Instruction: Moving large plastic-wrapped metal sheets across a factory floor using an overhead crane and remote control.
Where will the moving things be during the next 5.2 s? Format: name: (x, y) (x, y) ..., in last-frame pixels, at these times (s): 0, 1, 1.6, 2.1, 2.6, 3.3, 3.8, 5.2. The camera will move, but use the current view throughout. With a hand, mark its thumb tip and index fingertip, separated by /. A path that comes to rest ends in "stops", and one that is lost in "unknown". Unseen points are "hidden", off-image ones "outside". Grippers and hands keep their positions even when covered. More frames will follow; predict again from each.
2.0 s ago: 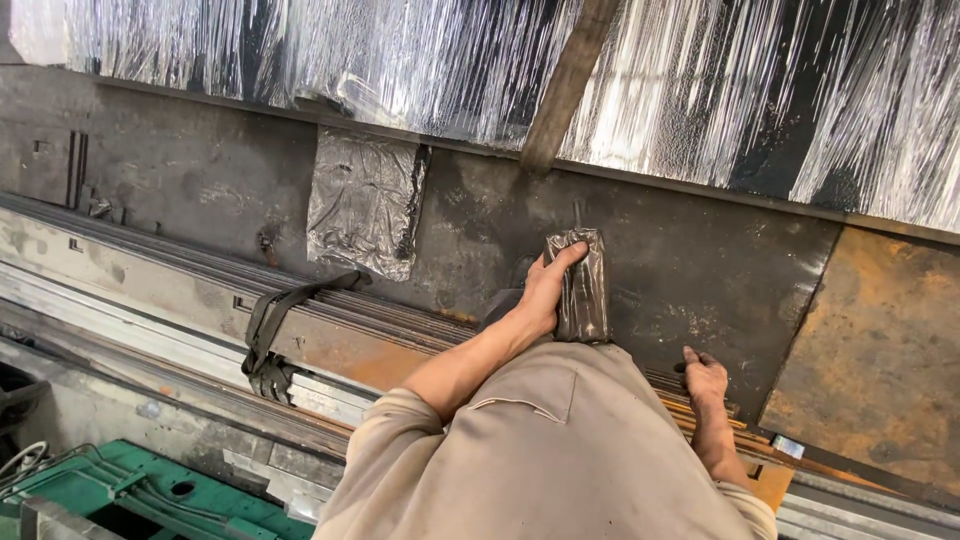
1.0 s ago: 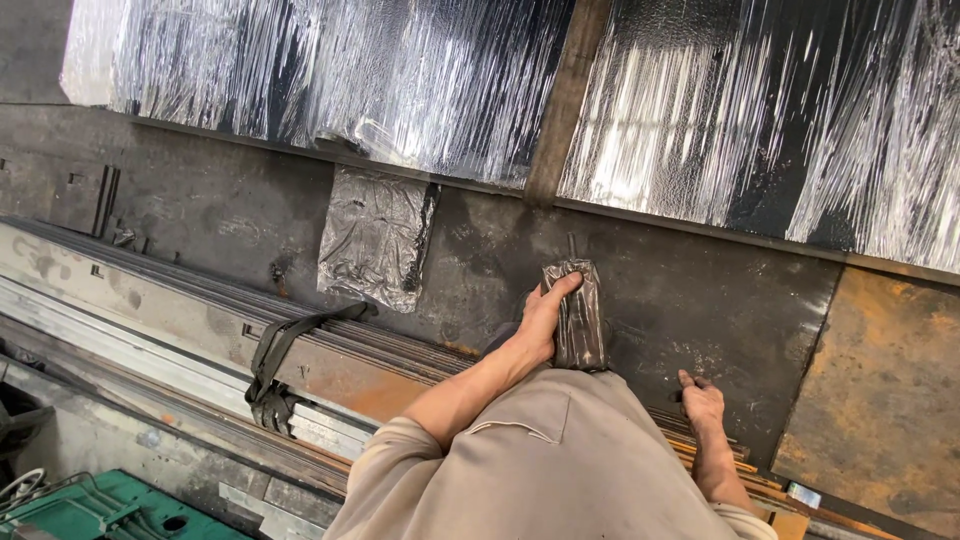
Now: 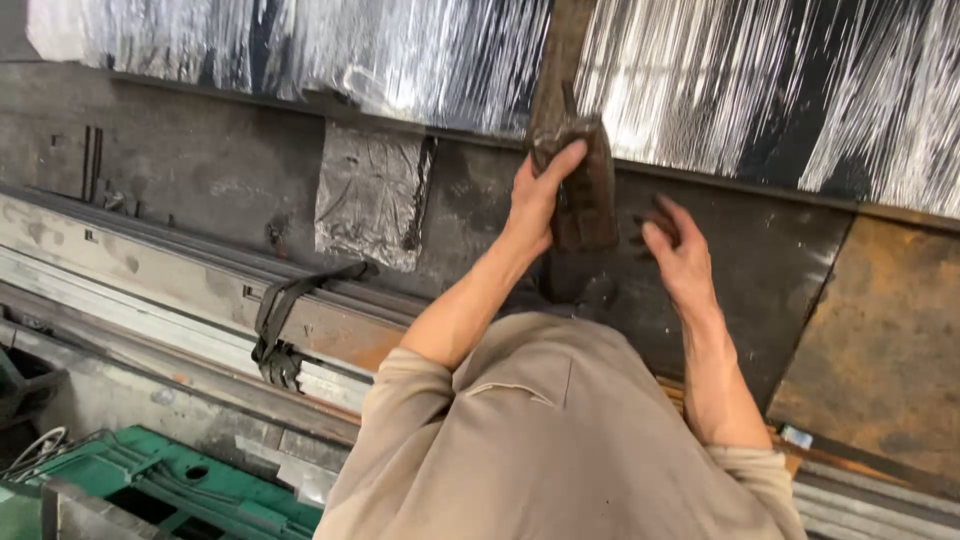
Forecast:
plastic-wrapped crane remote control: (579, 183) (564, 185) (569, 194) (566, 203) (562, 210) (556, 217) (558, 217) (539, 226)
left hand: (575, 151)/(579, 141) (563, 143)/(565, 132) (573, 155)/(572, 146) (570, 164)/(572, 154) (565, 175)/(565, 164) (561, 183)/(561, 173) (562, 182)/(563, 172) (538, 187)/(544, 188)
right hand: (647, 228)/(660, 198) (573, 194)/(593, 163) (580, 188)/(590, 171) (578, 196)/(586, 182) (573, 209)/(583, 191) (568, 218)/(581, 202) (570, 215)/(581, 199) (663, 237)/(686, 231)

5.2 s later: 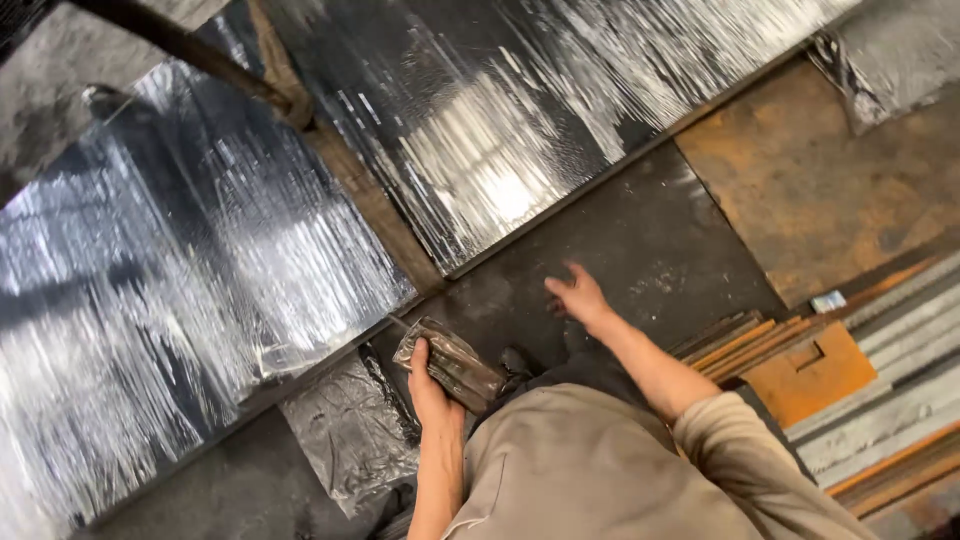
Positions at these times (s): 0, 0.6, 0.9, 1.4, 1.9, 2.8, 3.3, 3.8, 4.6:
plastic-wrapped crane remote control: (451, 364) (461, 375) (474, 370) (482, 369) (484, 366) (490, 364) (491, 364) (489, 366) (483, 373)
left hand: (422, 343)/(431, 336) (431, 348)/(442, 341) (446, 346)/(450, 339) (455, 346)/(459, 340) (461, 342)/(463, 335) (470, 338)/(471, 332) (472, 338)/(472, 331) (470, 341)/(471, 336) (460, 349)/(462, 346)
right hand: (548, 281)/(561, 260) (799, 103)/(847, 87) (767, 144)/(801, 133) (635, 251)/(640, 251) (627, 280)/(632, 280) (621, 288)/(627, 285) stops

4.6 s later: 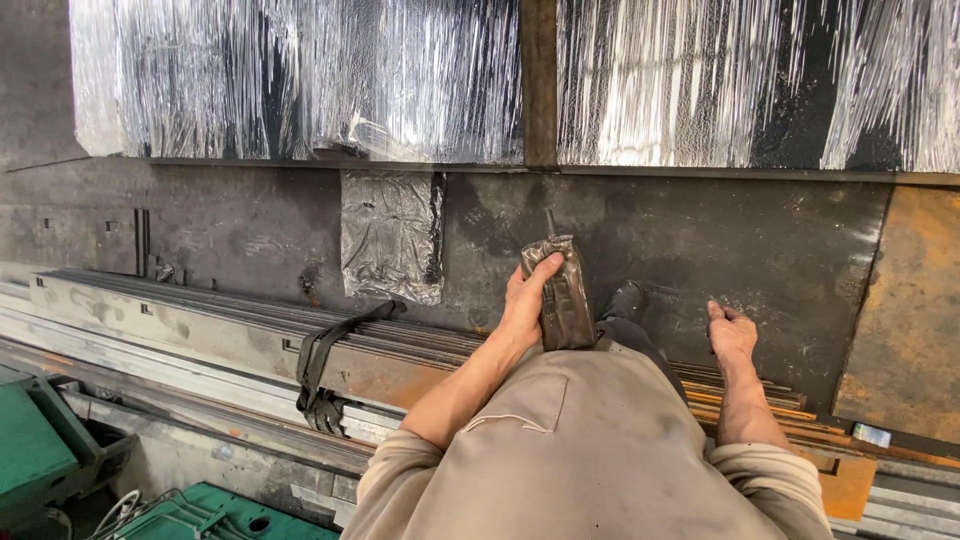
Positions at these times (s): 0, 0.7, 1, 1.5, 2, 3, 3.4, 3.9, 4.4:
plastic-wrapped crane remote control: (559, 293) (561, 290) (561, 288) (549, 272) (493, 227) (526, 107) (539, 104) (543, 99) (540, 145)
brown fabric lifting sling: (538, 83) (538, 83) (538, 83) (538, 83) (538, 83) outside outside outside outside
left hand: (557, 258)/(558, 255) (560, 255)/(562, 252) (560, 254)/(561, 251) (539, 240)/(543, 237) (482, 205)/(486, 195) (529, 95)/(528, 92) (544, 95)/(542, 89) (548, 90)/(546, 88) (547, 132)/(547, 130)
right hand: (711, 302)/(723, 310) (707, 307)/(719, 314) (708, 304)/(719, 312) (706, 303)/(715, 311) (687, 269)/(693, 271) outside outside outside outside

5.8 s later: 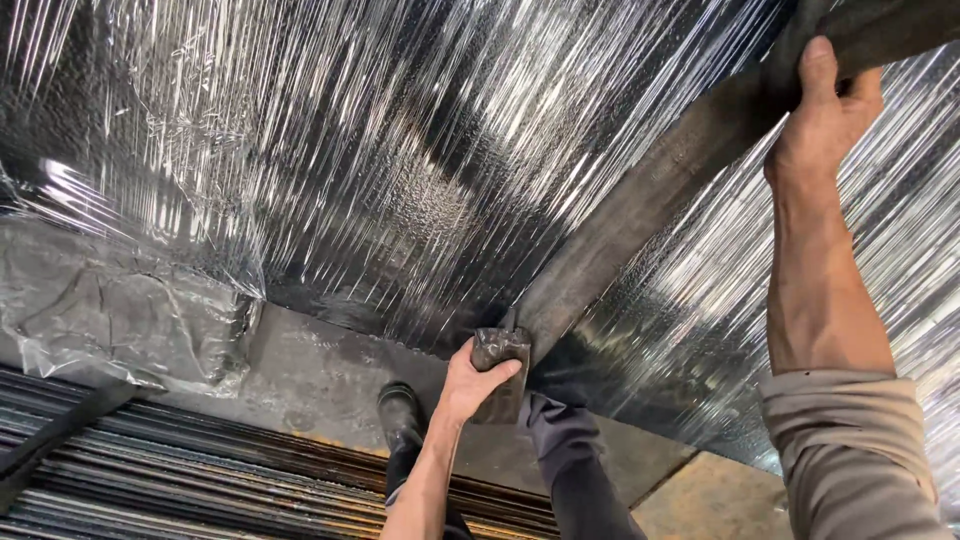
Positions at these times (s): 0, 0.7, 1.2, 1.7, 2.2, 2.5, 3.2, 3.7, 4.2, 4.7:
plastic-wrapped crane remote control: (499, 375) (505, 367) (499, 361) (501, 362) (505, 363) (506, 364) (506, 369) (505, 391) outside outside
brown fabric lifting sling: (682, 162) hidden hidden (642, 190) (640, 194) (647, 206) (681, 174) (693, 200) (620, 315) (620, 315)
left hand: (515, 366)/(508, 347) (516, 350)/(510, 332) (507, 336)/(502, 325) (511, 340)/(507, 328) (512, 344)/(507, 332) (516, 345)/(511, 333) (522, 351)/(516, 338) (510, 380)/(490, 340) outside outside

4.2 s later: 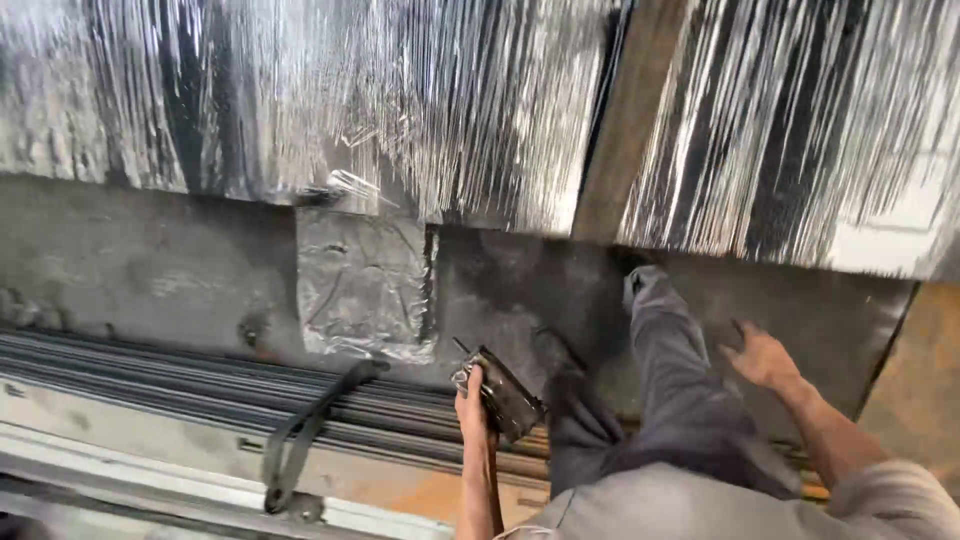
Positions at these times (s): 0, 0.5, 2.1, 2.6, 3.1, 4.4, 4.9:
plastic-wrapped crane remote control: (499, 393) (498, 468) (580, 276) (593, 223) (608, 215) (591, 209) (579, 215)
brown fabric lifting sling: (633, 112) (633, 112) (633, 112) (645, 70) (654, 34) (634, 62) (623, 85)
left hand: (473, 373)/(481, 371) (474, 437)/(484, 428) (582, 255)/(575, 243) (604, 215)/(598, 205) (617, 208)/(611, 200) (595, 197)/(589, 191) (585, 205)/(578, 201)
right hand: (721, 352)/(738, 323) (765, 405)/(779, 391) (714, 39)/outside unknown

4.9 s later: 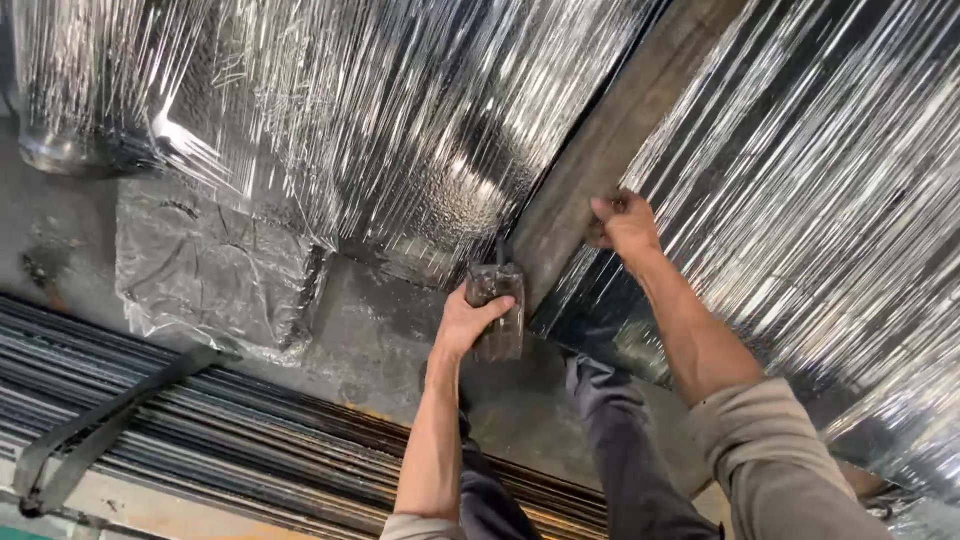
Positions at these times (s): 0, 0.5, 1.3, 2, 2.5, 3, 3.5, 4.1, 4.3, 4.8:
plastic-wrapped crane remote control: (497, 312) (423, 455) (375, 525) outside outside outside outside outside outside outside
brown fabric lifting sling: (612, 143) (558, 223) (527, 261) hidden hidden hidden hidden hidden hidden hidden
left hand: (508, 304)/(502, 289) (422, 443)/(420, 427) (367, 515)/(369, 493) outside outside outside outside outside outside outside
right hand: (593, 206)/(599, 202) (505, 337)/(519, 322) (485, 326)/(503, 314) outside outside outside outside outside outside outside

